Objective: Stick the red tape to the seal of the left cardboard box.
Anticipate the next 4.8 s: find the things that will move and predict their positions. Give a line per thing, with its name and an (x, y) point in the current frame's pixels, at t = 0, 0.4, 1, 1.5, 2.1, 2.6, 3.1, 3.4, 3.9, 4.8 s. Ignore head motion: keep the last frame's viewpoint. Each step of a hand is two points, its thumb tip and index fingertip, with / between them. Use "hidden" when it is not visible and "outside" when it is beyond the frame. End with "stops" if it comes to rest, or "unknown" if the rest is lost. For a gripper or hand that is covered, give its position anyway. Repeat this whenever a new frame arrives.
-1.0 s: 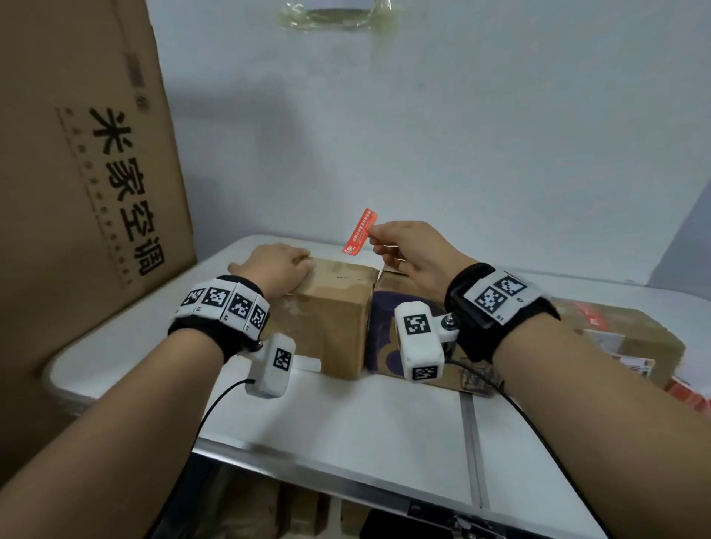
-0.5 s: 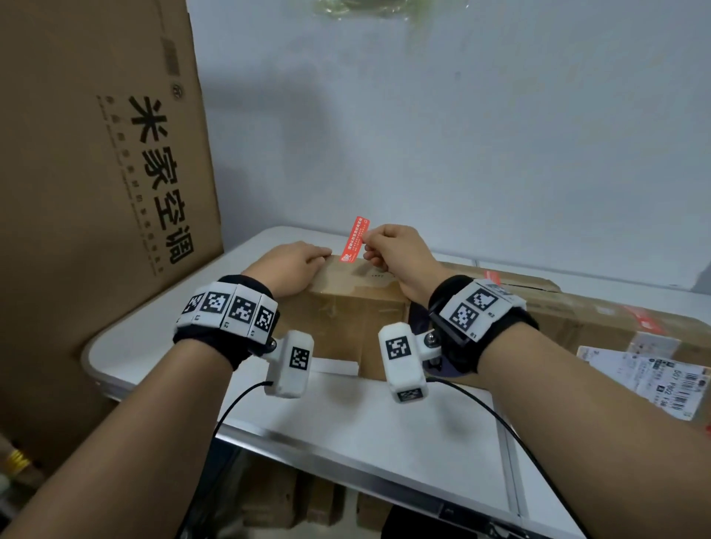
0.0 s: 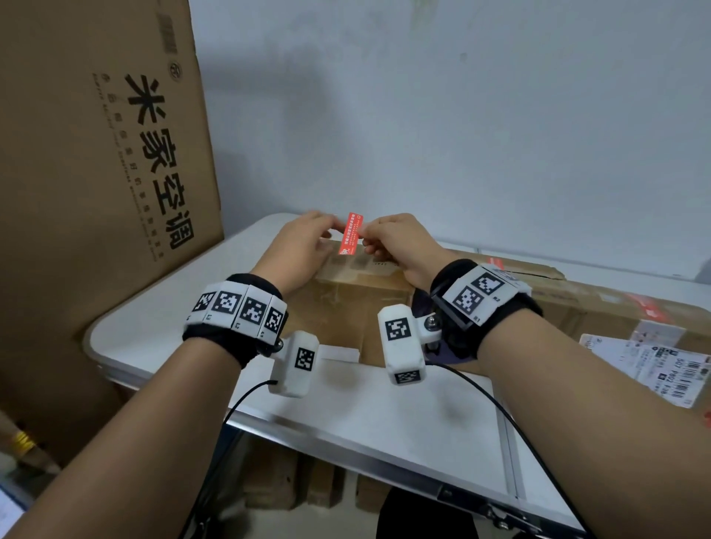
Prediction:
red tape strip: (351, 233) (352, 230) (350, 234) (349, 241) (346, 249) (348, 255) stops
left hand: (332, 245)/(346, 232) (349, 246)/(346, 237) (342, 247)/(342, 242) (341, 255)/(344, 253) (339, 263)/(347, 263) (339, 264)/(342, 266) (336, 263)/(342, 265) (325, 264)/(345, 264) (327, 251)/(350, 249) (321, 252)/(338, 248)
right hand: (360, 232)/(359, 239) (361, 236)/(360, 241) (343, 237)/(358, 246) (345, 248)/(355, 251) (352, 251)/(352, 253) (355, 250)/(360, 249) (367, 245)/(353, 247) (367, 250)/(345, 251) (365, 252)/(355, 252) (369, 252)/(354, 246)

